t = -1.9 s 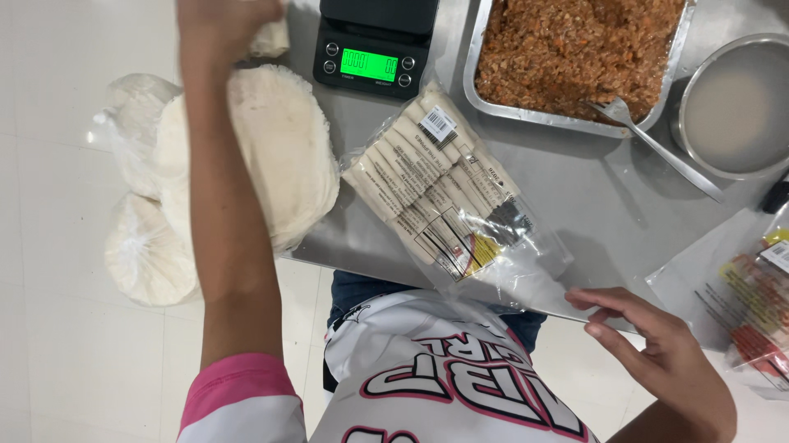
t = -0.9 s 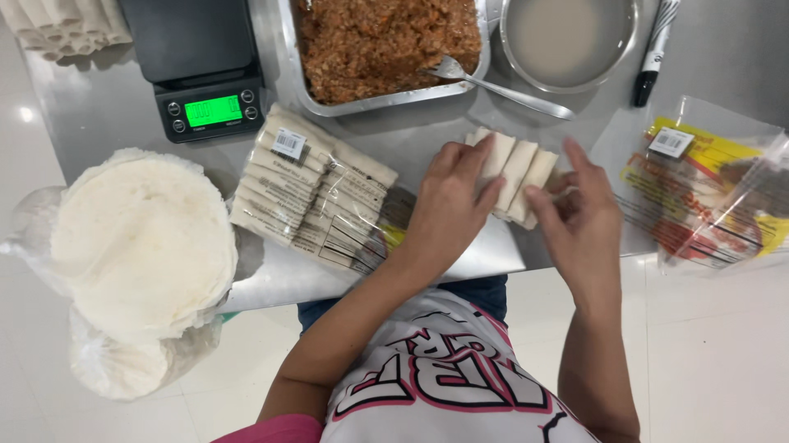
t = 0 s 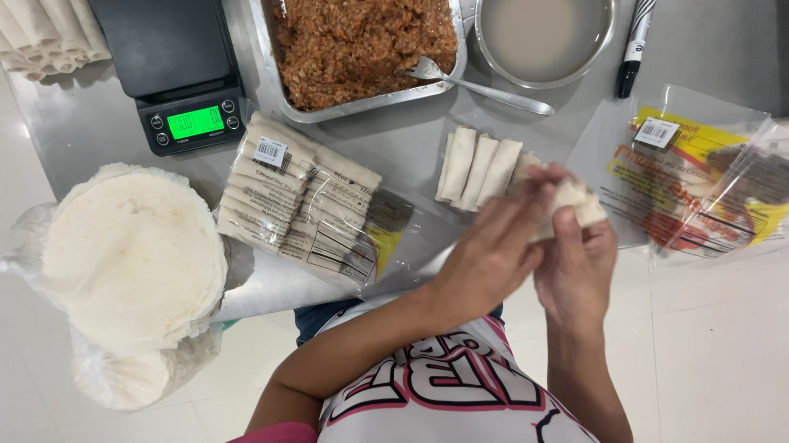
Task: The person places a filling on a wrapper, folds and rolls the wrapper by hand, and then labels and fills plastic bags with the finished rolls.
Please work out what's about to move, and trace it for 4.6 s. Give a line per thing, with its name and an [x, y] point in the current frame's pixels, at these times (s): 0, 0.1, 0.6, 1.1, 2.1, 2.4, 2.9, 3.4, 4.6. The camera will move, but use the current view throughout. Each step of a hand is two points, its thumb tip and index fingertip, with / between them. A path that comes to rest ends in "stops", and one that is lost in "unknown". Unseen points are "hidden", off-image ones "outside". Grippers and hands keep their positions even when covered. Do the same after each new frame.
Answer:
large bunch of spring rolls: [567, 207] [577, 213] [554, 209] [528, 204] [551, 213] [570, 224] [540, 216] [492, 246] [390, 235]
left hand: [543, 236]/[547, 189] [544, 229]/[546, 188] [521, 225]/[525, 184] [467, 194]/[464, 149] [504, 210]/[514, 180] [494, 193]/[503, 157] [504, 209]/[505, 170] [484, 246]/[465, 193] [436, 286]/[433, 275]
right hand: [550, 206]/[562, 170] [571, 198]/[565, 174] [529, 195]/[539, 163] [505, 189]/[510, 162] [520, 203]/[542, 177] [551, 214]/[575, 183] [523, 210]/[549, 177] [505, 276]/[557, 200] [423, 277]/[436, 229]

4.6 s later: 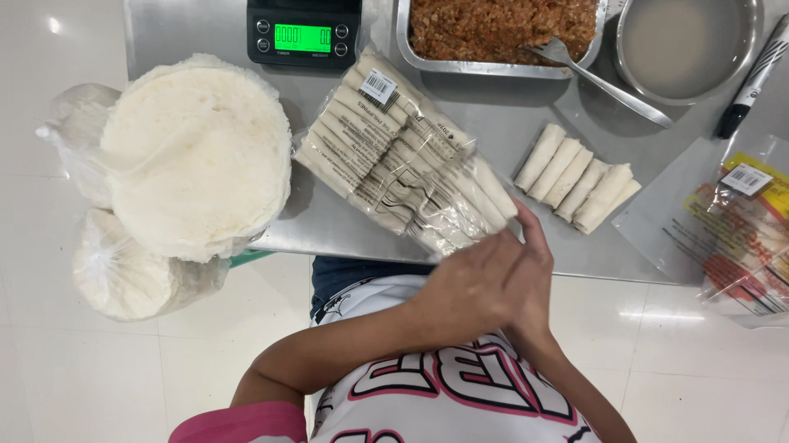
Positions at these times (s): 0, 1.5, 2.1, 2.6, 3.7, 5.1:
clear plastic bag of spring rolls: [404, 166] [407, 153] [393, 145] [396, 155] stops
pair of spring rolls: [607, 197] [607, 197] [607, 197] [626, 207] [555, 276] hidden
left hand: [527, 261]/[526, 249] [521, 222]/[510, 199] [465, 172]/[488, 126] [540, 169]/[554, 129] [507, 271]/[562, 250] [437, 294]/[470, 288]
right hand: [490, 255]/[515, 212] [465, 170]/[467, 156] [527, 223]/[533, 193] [615, 213]/[650, 183] [569, 293]/[563, 247] [424, 248]/[426, 222]

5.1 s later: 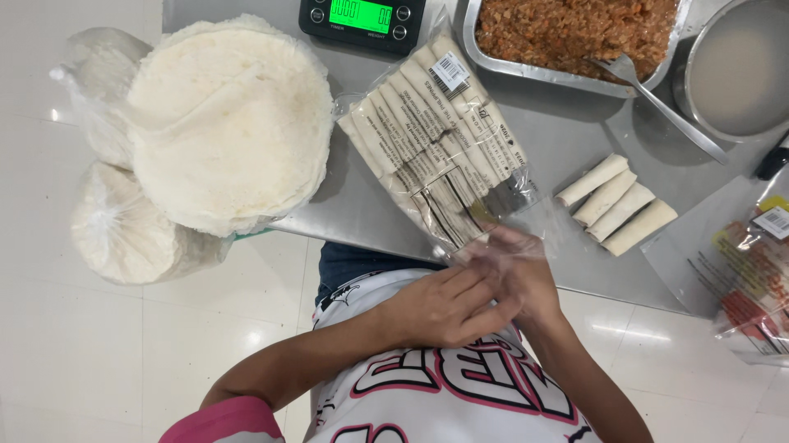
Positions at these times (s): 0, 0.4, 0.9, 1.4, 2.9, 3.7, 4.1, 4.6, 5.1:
small bunch of spring rolls: [615, 204] [615, 204] [615, 204] [615, 204] [615, 204] [615, 204] [615, 204] [615, 204] [636, 209]
left hand: [488, 302]/[520, 299] [488, 297]/[504, 288] [470, 302]/[519, 302] [464, 292]/[511, 280] [402, 163]/[413, 114] [439, 218]/[455, 160] [498, 292]/[524, 267] [483, 213]/[480, 181] [581, 194]/[617, 160]
right hand: [461, 249]/[465, 222] [467, 278]/[468, 236] [451, 257]/[427, 227] [446, 237]/[440, 205] [474, 222]/[455, 192] [464, 246]/[474, 242] [452, 236]/[470, 227] [437, 229]/[447, 216] [643, 226]/[674, 212]

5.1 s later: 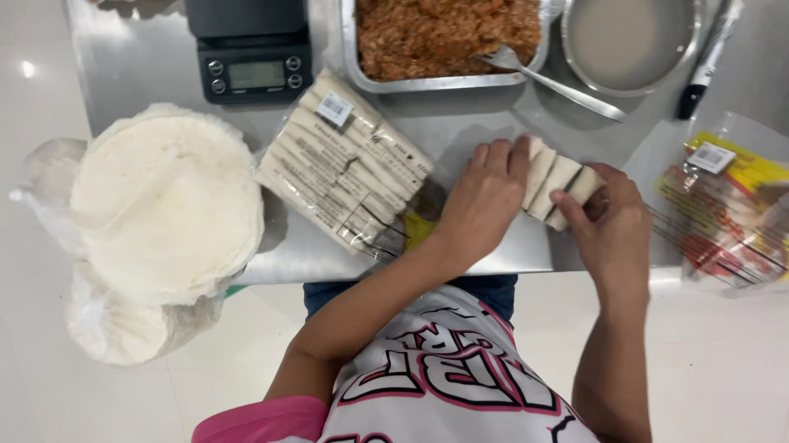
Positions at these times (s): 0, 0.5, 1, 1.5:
small bunch of spring rolls: [555, 182] [572, 203] [615, 224] [602, 217]
left hand: [499, 181]/[519, 142] [562, 218]/[568, 177] [582, 232]/[594, 193] [565, 221]/[579, 182]
right hand: [567, 196]/[593, 175] [585, 225]/[610, 183] [618, 205]/[610, 184] [591, 201]/[594, 176]

